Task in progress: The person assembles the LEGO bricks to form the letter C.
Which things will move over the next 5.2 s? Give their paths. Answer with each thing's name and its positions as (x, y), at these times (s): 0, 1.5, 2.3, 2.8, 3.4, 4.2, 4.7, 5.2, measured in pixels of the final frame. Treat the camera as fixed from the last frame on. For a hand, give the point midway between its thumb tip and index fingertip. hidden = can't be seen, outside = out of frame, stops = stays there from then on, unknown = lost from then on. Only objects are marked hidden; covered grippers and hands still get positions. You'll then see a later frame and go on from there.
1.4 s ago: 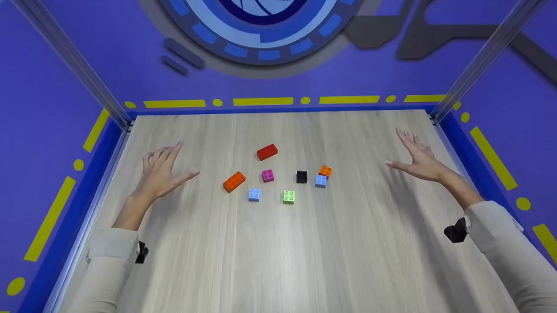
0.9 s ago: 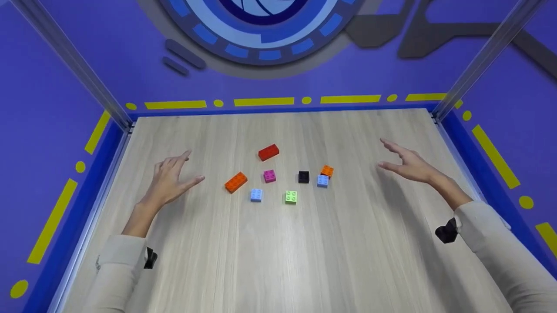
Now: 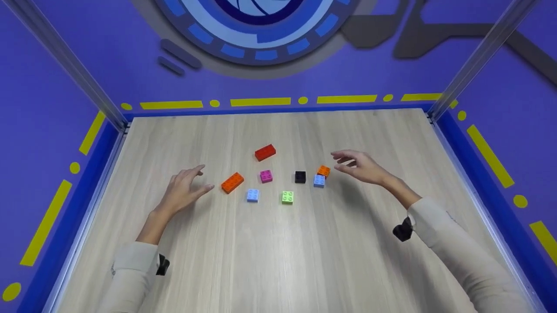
long orange LEGO brick: (232, 183) (234, 181) (235, 183) (240, 180) (263, 190) (291, 221) stops
left hand: (212, 180) (232, 190) (233, 190) (237, 186) (260, 194) (287, 225) stops
right hand: (337, 164) (247, 178) (245, 183) (251, 182) (275, 193) (303, 224) stops

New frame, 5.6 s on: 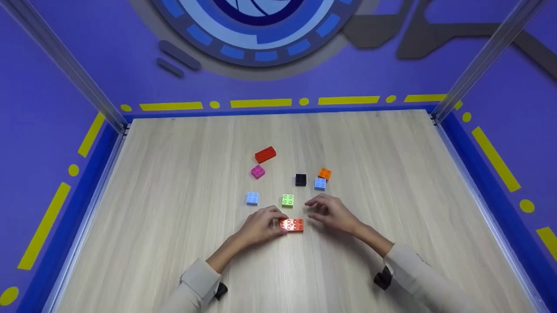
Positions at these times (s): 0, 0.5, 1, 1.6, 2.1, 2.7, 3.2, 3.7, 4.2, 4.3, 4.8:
light blue square LEGO brick: (320, 183) (320, 183) (319, 187) (318, 198) (315, 203) (313, 212) (307, 222) stops
right hand: (311, 213) (322, 189) (324, 192) (321, 201) (315, 206) (314, 216) (308, 225) (304, 227) stops

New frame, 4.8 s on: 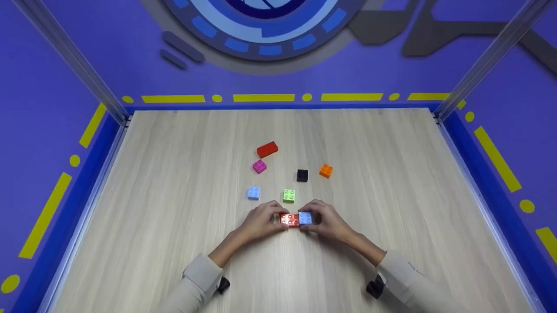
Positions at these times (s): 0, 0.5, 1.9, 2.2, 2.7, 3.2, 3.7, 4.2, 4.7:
lime green square LEGO brick: (289, 196) (289, 196) (291, 195) (290, 196) (288, 197) (284, 199) (279, 203) (278, 213) (279, 217)
left hand: (293, 224) (292, 221) (293, 198) (293, 200) (291, 201) (287, 203) (282, 208) (282, 218) (283, 222)

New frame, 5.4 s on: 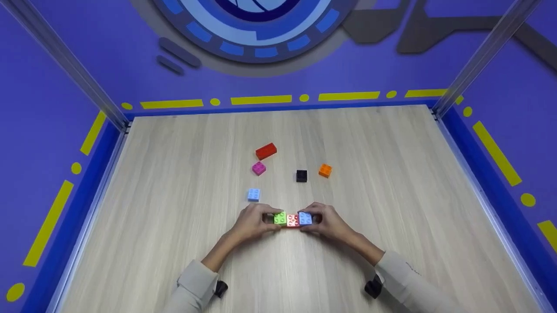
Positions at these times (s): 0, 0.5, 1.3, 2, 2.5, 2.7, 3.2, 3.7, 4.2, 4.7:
long orange LEGO brick: (292, 221) (293, 220) (288, 221) (289, 221) (289, 222) (289, 221) (289, 222) (289, 221) (290, 210) (288, 203)
light blue square LEGO brick: (305, 218) (306, 219) (301, 220) (302, 220) (302, 219) (302, 220) (301, 219) (301, 219) (302, 208) (300, 200)
lime green square LEGO brick: (279, 218) (281, 218) (276, 219) (277, 221) (276, 220) (277, 221) (276, 220) (276, 219) (278, 208) (277, 201)
left hand: (285, 222) (286, 223) (281, 225) (282, 226) (273, 215) (263, 205) (256, 195) (260, 197) (260, 197) (265, 192)
right hand: (303, 225) (303, 224) (299, 226) (300, 225) (299, 226) (299, 225) (299, 226) (299, 225) (299, 213) (298, 207)

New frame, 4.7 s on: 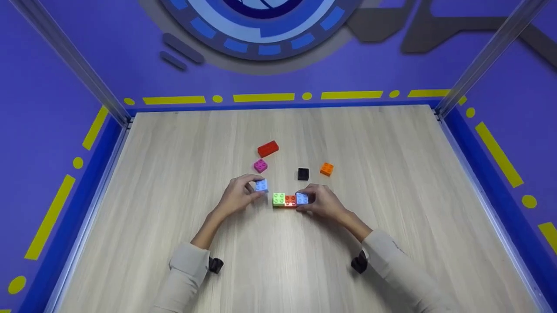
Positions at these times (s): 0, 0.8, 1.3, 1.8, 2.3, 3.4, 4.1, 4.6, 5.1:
light blue square LEGO brick: (261, 185) (274, 193) (278, 195) (279, 196) (279, 195) (279, 196) stops
black square LEGO brick: (303, 174) (303, 174) (303, 174) (303, 174) (303, 174) (303, 174) (293, 173) (281, 184) (278, 189)
left hand: (267, 190) (280, 197) (283, 199) (285, 200) (286, 201) (304, 175) (297, 178) (284, 186) (283, 192)

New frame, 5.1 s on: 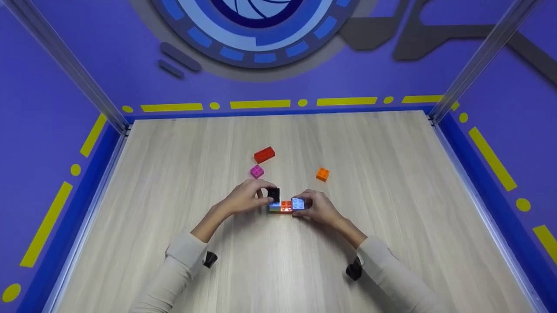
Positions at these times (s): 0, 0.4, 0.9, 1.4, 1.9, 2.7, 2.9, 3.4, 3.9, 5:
magenta square LEGO brick: (257, 172) (257, 172) (257, 172) (257, 172) (256, 171) (260, 178) (266, 179) (275, 194) stops
left hand: (278, 197) (279, 202) (280, 202) (275, 193) (261, 174) (266, 183) (272, 183) (278, 197) stops

